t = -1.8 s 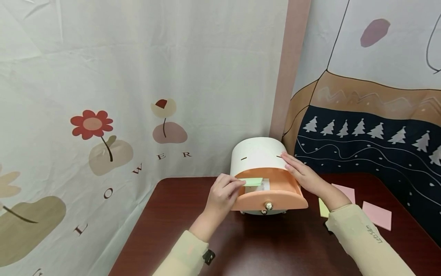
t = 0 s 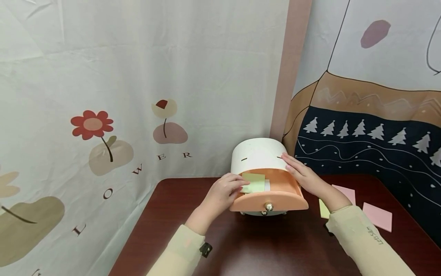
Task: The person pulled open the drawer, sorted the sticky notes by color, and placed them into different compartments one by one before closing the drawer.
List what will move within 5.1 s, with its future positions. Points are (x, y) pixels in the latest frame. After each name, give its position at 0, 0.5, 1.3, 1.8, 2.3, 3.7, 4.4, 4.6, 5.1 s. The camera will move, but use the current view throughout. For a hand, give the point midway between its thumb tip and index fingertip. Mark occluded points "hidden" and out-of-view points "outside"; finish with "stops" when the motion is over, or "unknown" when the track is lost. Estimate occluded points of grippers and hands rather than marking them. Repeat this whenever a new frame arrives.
orange drawer with metal knob: (269, 197) (269, 197) (269, 197) (269, 195) (268, 191) (267, 183) (266, 180) stops
left hand: (239, 187) (235, 182) (236, 200) (238, 199) (237, 193) (238, 182) (237, 179) stops

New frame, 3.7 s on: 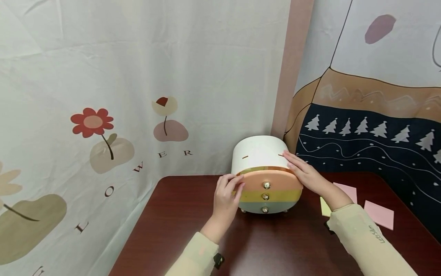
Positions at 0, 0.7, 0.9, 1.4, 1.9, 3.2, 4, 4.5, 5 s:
left hand: (239, 180) (238, 178) (238, 177) (238, 176) (238, 172) (243, 161) unknown

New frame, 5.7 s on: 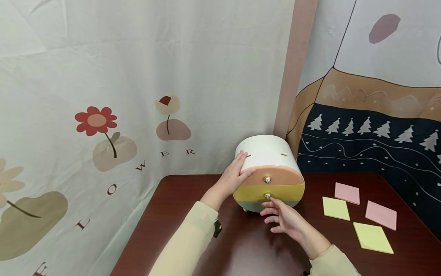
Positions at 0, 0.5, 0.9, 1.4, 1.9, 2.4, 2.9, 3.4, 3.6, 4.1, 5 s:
yellow drawer with metal knob: (269, 193) (269, 193) (269, 193) (269, 196) (270, 198) (270, 201) (271, 203) stops
right hand: (260, 202) (258, 198) (259, 197) (260, 200) (260, 205) (261, 210) (261, 214) (261, 216) (262, 217) (263, 218) (282, 233)

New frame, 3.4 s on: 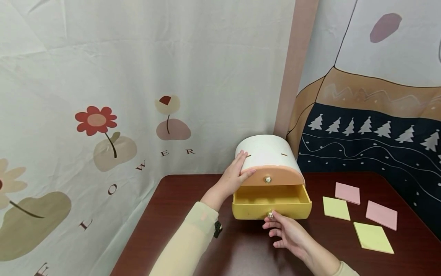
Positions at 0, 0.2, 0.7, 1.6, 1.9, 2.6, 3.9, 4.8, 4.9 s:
right hand: (261, 217) (262, 218) (263, 218) (282, 233) (303, 230) (323, 213) (332, 209) stops

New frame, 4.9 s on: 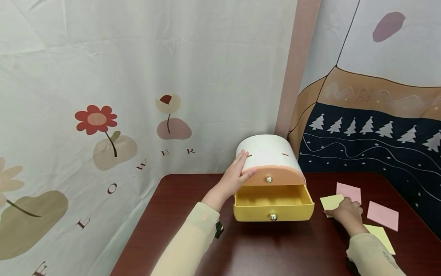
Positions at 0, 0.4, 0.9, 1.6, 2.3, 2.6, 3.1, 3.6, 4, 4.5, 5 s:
yellow sticky note pad: (332, 203) (331, 202) (328, 203) (325, 201) (326, 196) (326, 193) (324, 191) (320, 191) (322, 193) (319, 198) (307, 198)
right hand: (332, 209) (334, 200) (331, 198) (324, 199) (321, 196) (322, 196) (323, 196) (320, 197) (322, 200) (319, 205) (309, 207)

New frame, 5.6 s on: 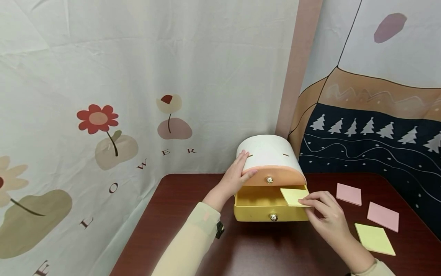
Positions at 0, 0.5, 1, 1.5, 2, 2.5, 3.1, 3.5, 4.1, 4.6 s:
yellow sticky note pad: (296, 198) (289, 196) (287, 195) (286, 193) (285, 194) (285, 195) (285, 201) stops
right hand: (296, 204) (289, 200) (287, 199) (284, 194) (283, 194) (283, 195) (284, 194) (290, 193) (308, 194) (323, 195)

